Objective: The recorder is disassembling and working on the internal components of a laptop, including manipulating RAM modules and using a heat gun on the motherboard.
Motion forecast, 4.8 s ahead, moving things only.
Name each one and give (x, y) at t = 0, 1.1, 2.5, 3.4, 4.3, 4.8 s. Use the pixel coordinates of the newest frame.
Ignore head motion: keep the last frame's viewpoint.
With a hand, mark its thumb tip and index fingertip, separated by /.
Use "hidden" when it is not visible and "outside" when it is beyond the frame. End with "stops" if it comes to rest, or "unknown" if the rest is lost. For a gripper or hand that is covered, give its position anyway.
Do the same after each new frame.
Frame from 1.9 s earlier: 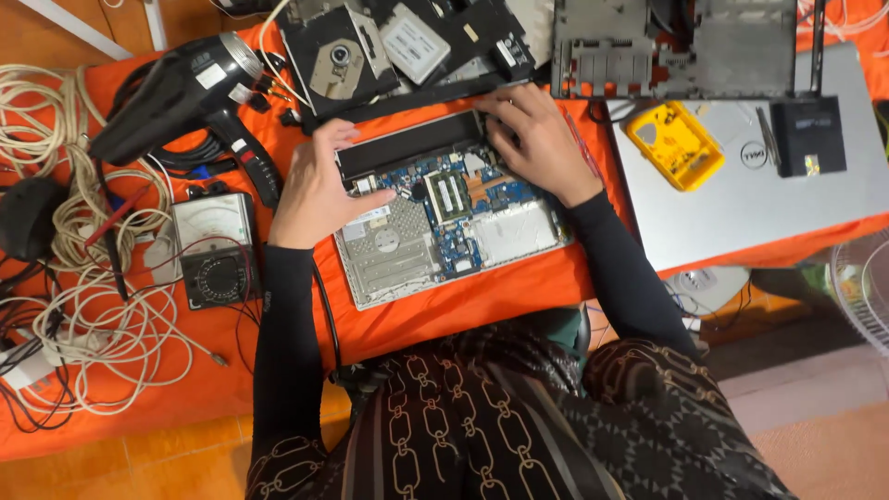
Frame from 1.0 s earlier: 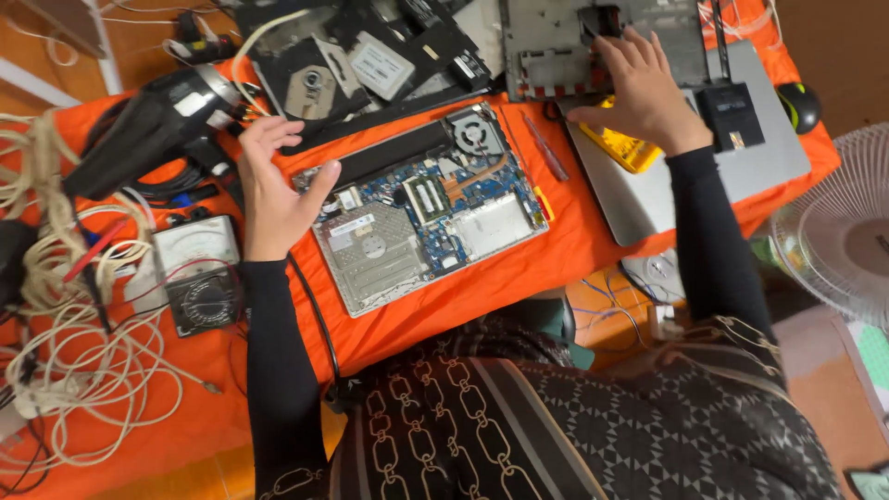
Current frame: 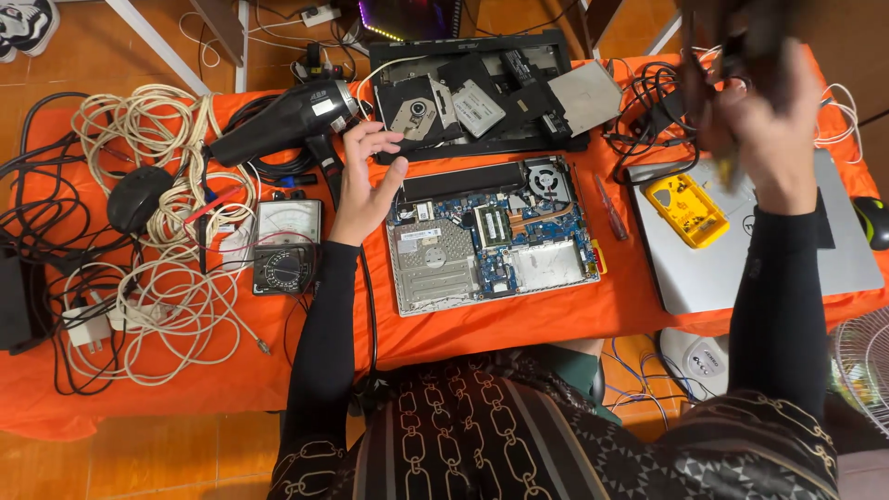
black laptop bottom cover: (736, 62) (513, 104) (510, 97) (528, 100) stops
left hand: (405, 162)/(379, 125) (370, 145)/(403, 136) (386, 143)/(395, 124) (400, 140)/(380, 106) (430, 153)/(404, 121) (433, 155)/(403, 120)
right hand: (707, 106)/(723, 73) (632, 127)/(594, 127) (612, 110)/(603, 122) (607, 125)/(595, 123) (597, 128)/(593, 125) (596, 131)/(593, 127)

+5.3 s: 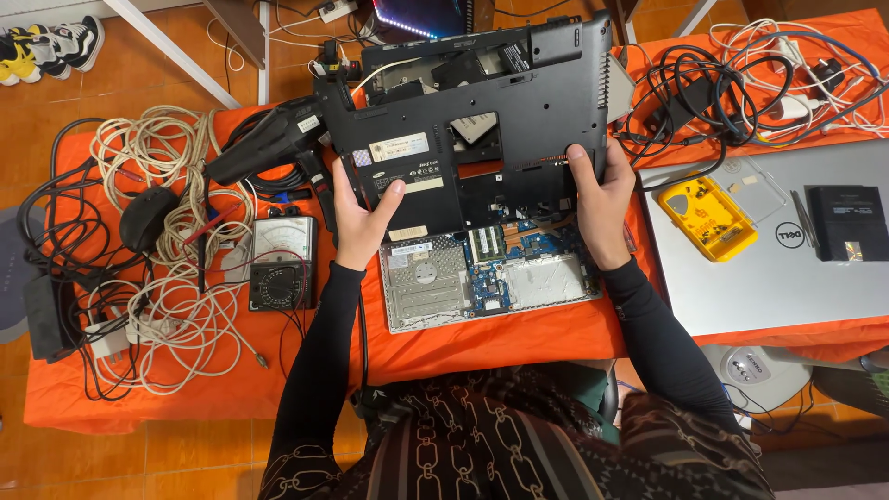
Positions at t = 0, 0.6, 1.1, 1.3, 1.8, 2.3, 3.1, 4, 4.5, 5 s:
black laptop bottom cover: (471, 136) (463, 142) (475, 225) (473, 229) (473, 231) (472, 231) (480, 230) (474, 232) stops
left hand: (400, 185)/(372, 152) (396, 186)/(326, 135) (405, 255)/(364, 230) (407, 255)/(370, 235) (410, 252)/(375, 231) (411, 253)/(373, 232) (412, 257)/(370, 228) (432, 253)/(403, 222) (442, 248)/(404, 222) (457, 239)/(433, 213)
right hand: (576, 148)/(575, 144) (578, 152)/(577, 144) (574, 235)/(605, 197) (569, 234)/(586, 205) (570, 236)/(585, 208) (570, 240)/(586, 209) (575, 244)/(589, 207) (549, 237)/(562, 198) (553, 214)/(555, 199) (547, 211)/(550, 201)

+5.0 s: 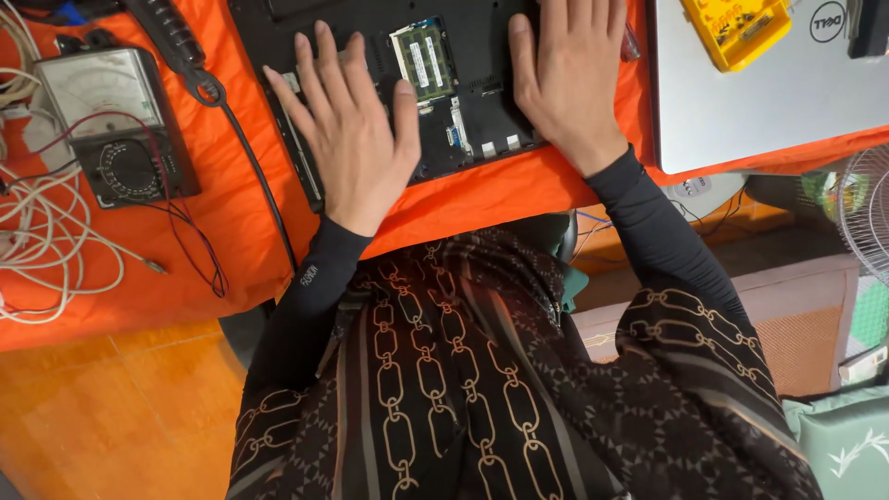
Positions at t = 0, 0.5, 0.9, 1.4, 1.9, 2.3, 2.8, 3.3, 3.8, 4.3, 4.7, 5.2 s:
black laptop bottom cover: (417, 69) (408, 69) (424, 63) (419, 67) (434, 105) (434, 114) (434, 124) (434, 123) (415, 97) (422, 100) (392, 108) (416, 89)
opened laptop with blue motherboard: (425, 64) (425, 64) (425, 64) (415, 60) (431, 97) (431, 106) (433, 118) (435, 116) (416, 90) (425, 95) (401, 102) (422, 83)
left hand: (397, 82)/(353, 36) (421, 86)/(384, 32) outside outside outside outside/(292, 18) outside/(296, 13) outside/(306, 7) outside unknown
right hand: (532, 25)/(537, 5) (495, 41)/outside outside outside outside outside outside outside outside outside (489, 57)/(479, 13) (558, 43)/(546, 22)

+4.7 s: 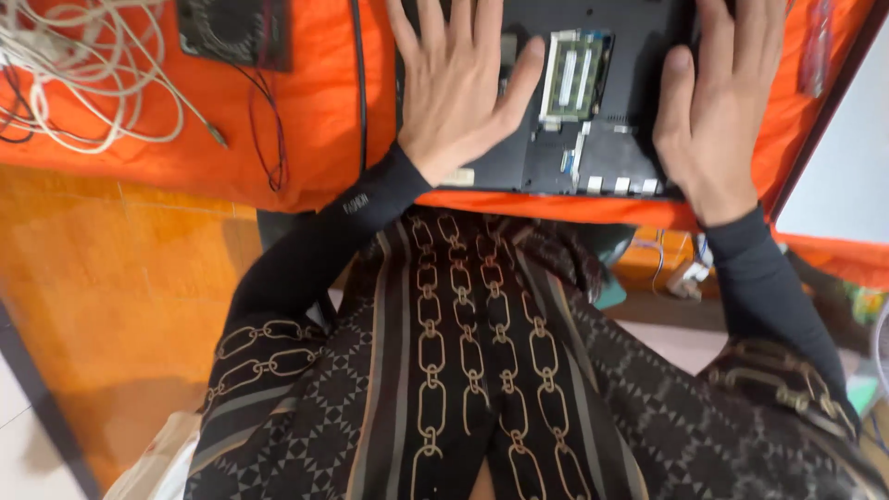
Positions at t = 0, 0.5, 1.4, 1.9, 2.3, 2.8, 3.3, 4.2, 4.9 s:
black laptop bottom cover: (556, 81) (592, 71) (585, 59) (615, 51) (621, 63) (638, 85) (622, 82) (578, 88) (587, 77)
opened laptop with blue motherboard: (574, 79) (603, 68) (596, 64) (618, 61) (618, 71) (616, 92) (598, 98) (591, 85) (600, 83)
left hand: (532, 44)/outside (551, 74)/outside (494, 76)/(484, 18) (457, 77)/(433, 39) (450, 91)/(420, 50) (442, 89)/(417, 63) (450, 30)/(452, 41) (385, 42)/(405, 49) (412, 47)/(430, 41)
right hand: (688, 63)/(704, 10) (782, 80)/(775, 50) (748, 95)/(762, 68) (747, 130)/(774, 94) (759, 129)/(797, 93) (831, 157)/(868, 87) (822, 226)/outside (746, 111)/(734, 91) (748, 112)/(767, 84)

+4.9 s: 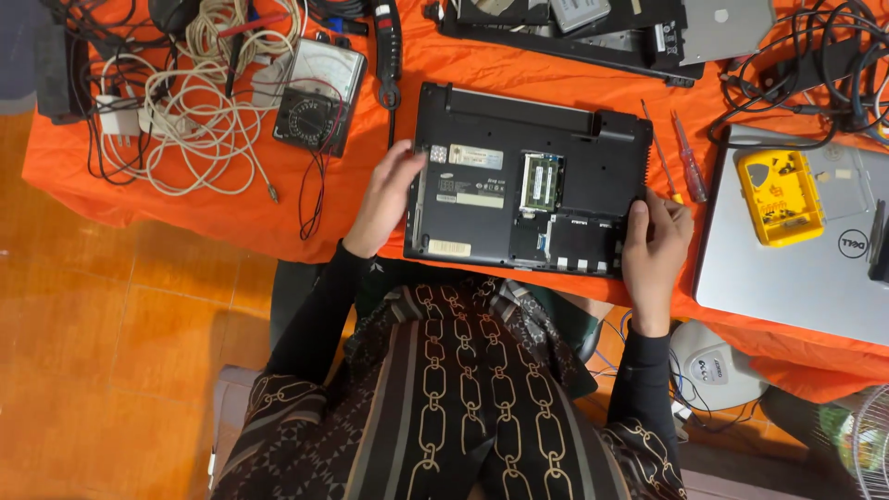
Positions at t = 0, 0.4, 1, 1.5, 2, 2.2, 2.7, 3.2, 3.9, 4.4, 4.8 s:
left hand: (418, 155)/(430, 153) (424, 134)/(429, 161) (444, 128)/(427, 161) (450, 135)/(416, 157) (487, 196)/(462, 149) (490, 203)/(468, 153) (487, 207)/(474, 155) (486, 196)/(481, 154) (487, 183)/(484, 145) (484, 182)/(482, 146) (494, 179)/(476, 148)
right hand: (637, 206)/(647, 192) (635, 210)/(643, 197) (648, 213)/(658, 199) (652, 213)/(665, 198) (647, 221)/(656, 203) (647, 225)/(655, 205) (646, 226)/(653, 199) (651, 216)/(656, 195) (658, 217)/(664, 198) (652, 216)/(659, 198) (641, 220)/(657, 199)

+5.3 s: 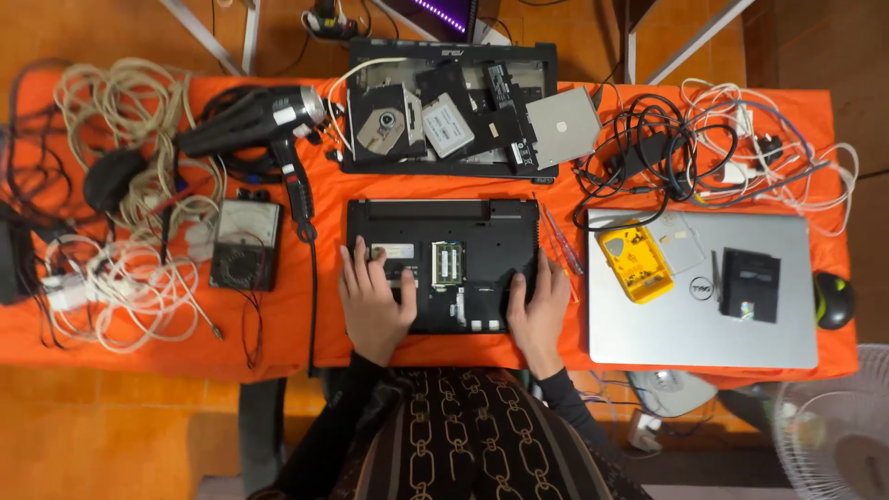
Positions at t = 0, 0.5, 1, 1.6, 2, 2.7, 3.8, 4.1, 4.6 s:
left hand: (404, 272)/(381, 253) (420, 260)/(399, 231) (407, 255)/(390, 221) (385, 260)/(374, 233) (376, 255)/(369, 230) (382, 240)/(354, 205) (393, 248)/(348, 209) (391, 237)/(353, 205) (370, 203)/(360, 222)
right hand: (519, 276)/(544, 251) (528, 255)/(542, 236) (516, 243)/(531, 229) (486, 248)/(496, 227) (498, 246)/(502, 229) (533, 239)/(529, 217) (501, 243)/(523, 211) (505, 229)/(518, 205) (504, 206)/(503, 198)

